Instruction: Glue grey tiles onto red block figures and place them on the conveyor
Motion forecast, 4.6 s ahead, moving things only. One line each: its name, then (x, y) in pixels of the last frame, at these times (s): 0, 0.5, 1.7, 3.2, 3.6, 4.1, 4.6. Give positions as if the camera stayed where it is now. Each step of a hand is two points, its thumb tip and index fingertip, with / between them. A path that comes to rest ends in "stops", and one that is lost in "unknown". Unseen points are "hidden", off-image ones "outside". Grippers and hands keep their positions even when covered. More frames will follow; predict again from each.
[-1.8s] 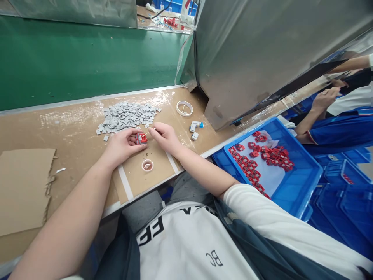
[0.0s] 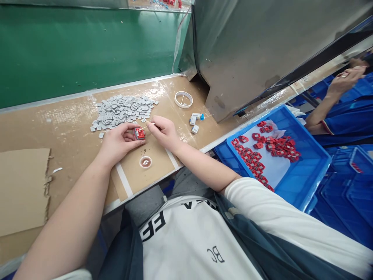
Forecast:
red block figure body: (139, 134) (139, 133) (132, 126) (118, 129) (118, 127) (126, 132) (119, 128)
thin wooden glue stick: (145, 127) (146, 130) (146, 158) (146, 162) stops
grey figure head with blue top: (192, 120) (192, 120) (192, 120) (139, 112) (132, 112) (126, 127) (120, 120)
left hand: (148, 142)/(141, 129) (148, 142)/(140, 129) (141, 134)/(131, 122) (133, 130)/(125, 122) (128, 129)/(122, 121) (130, 138)/(127, 129) (127, 134)/(121, 116)
right hand: (146, 123)/(158, 132) (148, 125)/(160, 132) (145, 158)/(162, 156) (139, 92)/(137, 110) (134, 107)/(130, 110) (123, 136)/(122, 124) (125, 124)/(116, 111)

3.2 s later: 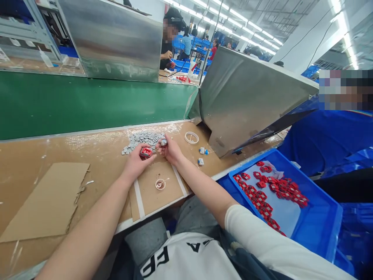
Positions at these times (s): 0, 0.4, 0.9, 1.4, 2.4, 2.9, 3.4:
red block figure body: (146, 153) (146, 152) (148, 156) (146, 153) (147, 160) (151, 165) (153, 171)
grey figure head with blue top: (163, 143) (160, 143) (152, 153) (149, 147) (151, 151) (156, 157) (157, 162)
left hand: (156, 155)/(151, 149) (153, 154)/(149, 148) (150, 162)/(149, 155) (150, 158)/(148, 145) (156, 160)/(144, 157) (159, 166)/(146, 165) (162, 170)/(143, 171)
right hand: (165, 131)/(161, 142) (161, 139)/(156, 141) (149, 159)/(148, 150) (151, 151)/(146, 141) (150, 168)/(147, 149) (151, 171)/(157, 164) (152, 176)/(160, 169)

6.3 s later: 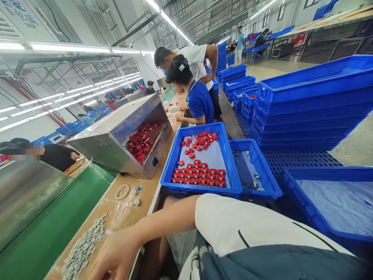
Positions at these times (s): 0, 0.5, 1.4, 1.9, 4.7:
red block figure body: hidden outside outside (63, 222) (57, 212)
grey figure head with blue top: hidden outside outside (58, 224) (56, 209)
right hand: outside outside outside (65, 226)/(71, 219) unknown

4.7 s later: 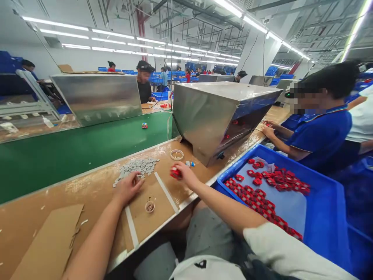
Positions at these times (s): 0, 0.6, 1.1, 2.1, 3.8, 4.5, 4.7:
red block figure body: hidden (132, 177) (134, 183) (144, 190) (135, 181) stops
thin wooden glue stick: (150, 206) (151, 205) (153, 204) (150, 185) (141, 177) stops
left hand: (144, 181)/(141, 176) (136, 176)/(137, 174) (130, 172)/(138, 179) (145, 179)/(141, 190) (132, 172)/(136, 179) (133, 171)/(141, 178) (133, 172)/(141, 178)

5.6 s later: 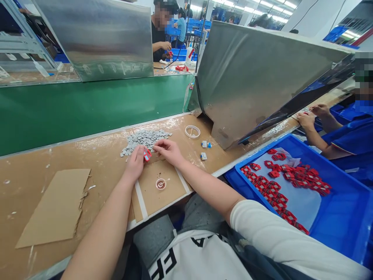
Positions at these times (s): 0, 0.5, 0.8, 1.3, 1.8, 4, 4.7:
red block figure body: (146, 154) (147, 154) (146, 154) (146, 155) (145, 156) hidden (137, 149)
thin wooden glue stick: (153, 150) (151, 150) (150, 150) (150, 151) (149, 153) (152, 152) (161, 179)
right hand: (152, 147)/(153, 146) (150, 151)/(151, 151) (149, 151)/(150, 151) (149, 152)/(148, 153) (149, 154)/(149, 156) (155, 151)/(152, 156) (160, 181)/(171, 181)

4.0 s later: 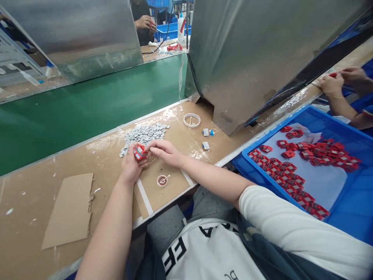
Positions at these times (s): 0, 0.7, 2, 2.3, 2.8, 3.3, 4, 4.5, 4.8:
red block figure body: hidden (132, 150) (152, 155) stops
thin wooden glue stick: (147, 151) (162, 176) (160, 154) (160, 150) (158, 151) (162, 162) (162, 173) (157, 149) (156, 151)
right hand: (149, 150)/(148, 155) (161, 179)/(172, 177) (162, 147)/(174, 153) (158, 146)/(169, 153) (156, 150)/(167, 156) (157, 160)/(169, 162) (157, 167)/(170, 168) (156, 148)/(167, 154) (156, 147)/(166, 153)

